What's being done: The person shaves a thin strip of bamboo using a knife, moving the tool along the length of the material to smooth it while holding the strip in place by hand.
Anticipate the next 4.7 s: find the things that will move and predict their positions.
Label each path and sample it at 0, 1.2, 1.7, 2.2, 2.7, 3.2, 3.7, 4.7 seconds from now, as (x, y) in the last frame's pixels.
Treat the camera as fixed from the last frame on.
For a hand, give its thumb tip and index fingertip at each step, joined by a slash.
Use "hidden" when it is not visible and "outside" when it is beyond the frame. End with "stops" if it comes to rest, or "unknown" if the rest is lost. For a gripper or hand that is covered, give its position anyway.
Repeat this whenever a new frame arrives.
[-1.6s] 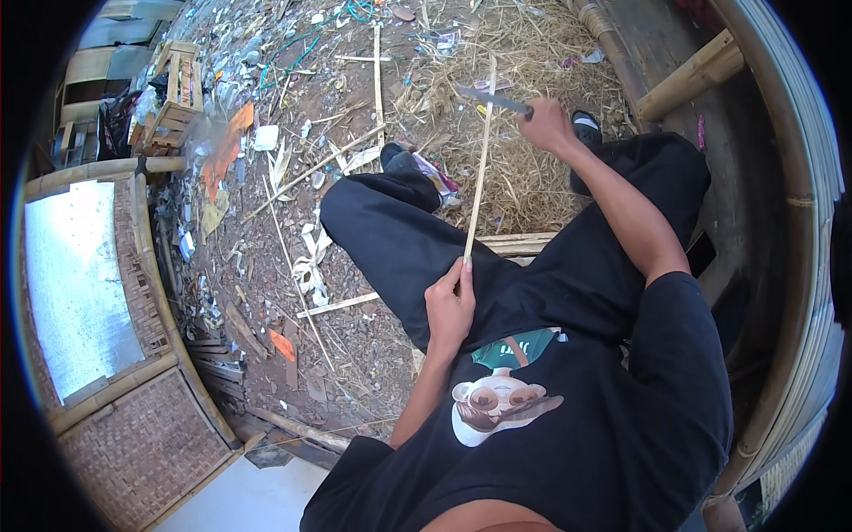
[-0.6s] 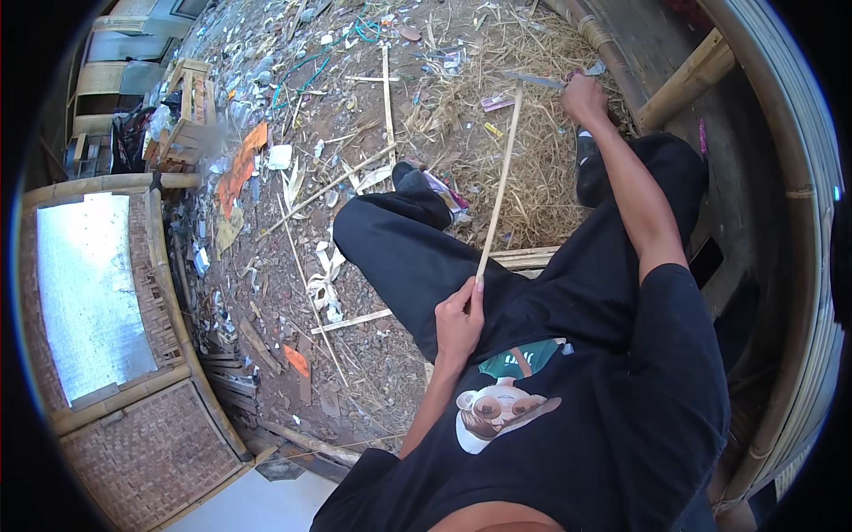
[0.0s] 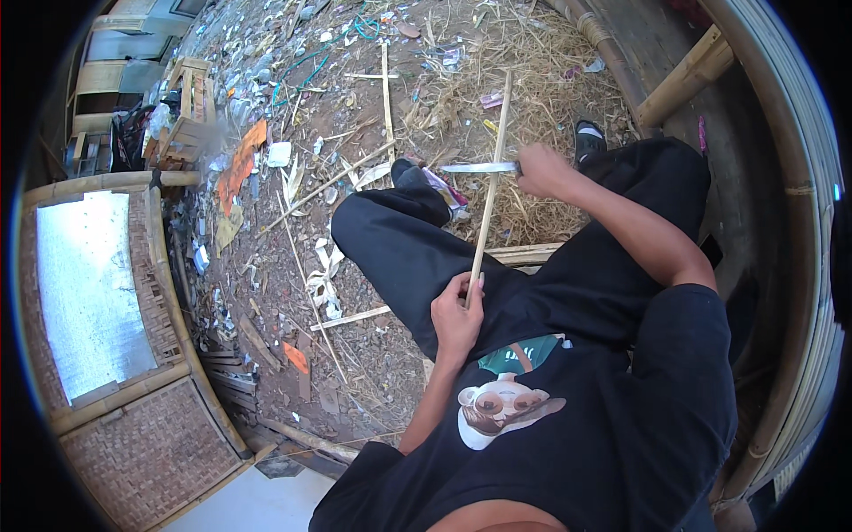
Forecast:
thin bamboo strip: (491, 193) (489, 153) (492, 157) (495, 171) (508, 158) (509, 156) (505, 156) (502, 161)
knife with dark handle: (493, 168) (482, 167) (492, 179) (499, 158) (520, 116) (529, 93) (584, 47) (533, 115)
left hand: (477, 276)/(473, 272) (496, 180)/(501, 199) (498, 183)/(498, 198) (499, 189)/(500, 201) (511, 191)/(511, 207) (508, 197)/(510, 215) (505, 211)/(512, 229) (505, 191)/(514, 201)
right hand: (528, 171)/(531, 166) (514, 172)/(520, 166) (516, 173)/(522, 170) (526, 147)/(529, 148) (544, 117)/(547, 116) (548, 88)/(551, 88) (599, 54)/(606, 50) (508, 104)/(514, 115)

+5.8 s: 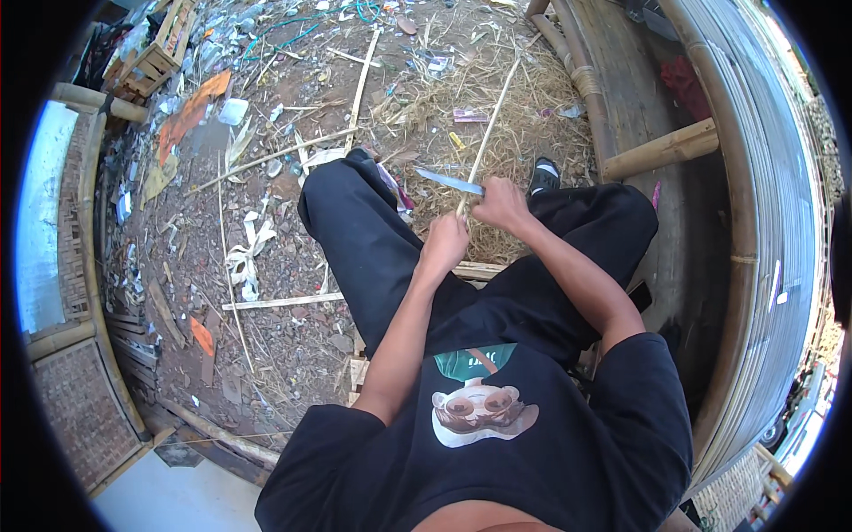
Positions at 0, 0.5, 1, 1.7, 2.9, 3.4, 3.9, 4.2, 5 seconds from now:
thin bamboo strip: (475, 168) (472, 184) (473, 197) (482, 206) (473, 176) (480, 167) (483, 167) (477, 173) (474, 172)
knife with dark handle: (461, 185) (459, 202) (481, 179) (514, 144) (481, 161) (495, 185) (487, 195) (474, 195) (500, 147)
left hand: (462, 211)/(459, 222) (465, 219)/(462, 229) (465, 231)/(460, 239) (444, 285)/(437, 294) (459, 212)/(462, 226) (468, 202)/(474, 212) (477, 201)/(480, 211) (482, 229)/(470, 220) (471, 234)/(465, 224)
right hand: (482, 200)/(488, 195) (479, 211)/(487, 208) (495, 191)/(501, 188) (525, 152)/(531, 152) (502, 171)/(512, 167) (492, 200)/(509, 202) (488, 212)/(502, 210) (489, 206)/(490, 204) (516, 156)/(519, 156)

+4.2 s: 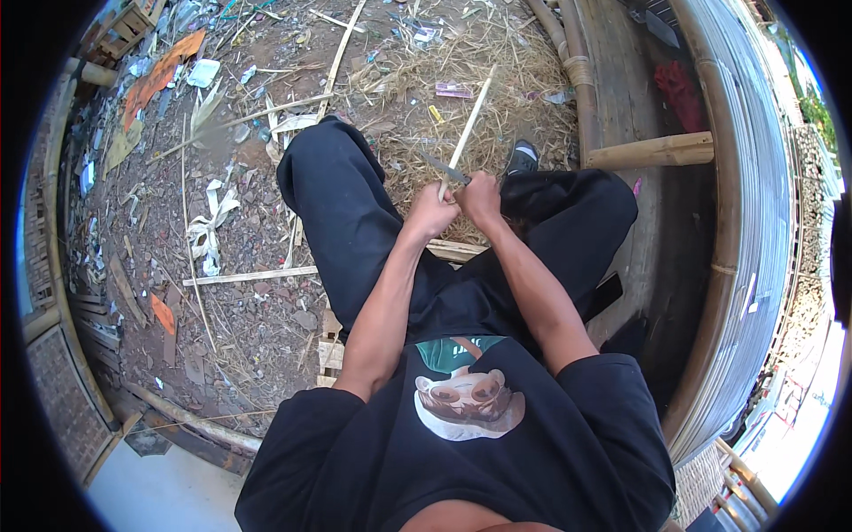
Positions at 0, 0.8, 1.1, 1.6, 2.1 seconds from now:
knife with dark handle: (451, 173) (481, 125) (518, 100) (480, 124) (497, 113)
left hand: (458, 209)/(447, 199) (447, 214)/(442, 203) (450, 223)/(443, 215) (454, 183)/(446, 202) (453, 182)/(455, 202)
right hand: (466, 186)/(467, 183) (496, 136)/(500, 136) (536, 110)/(538, 112) (502, 135)/(510, 134) (484, 143)/(498, 156)

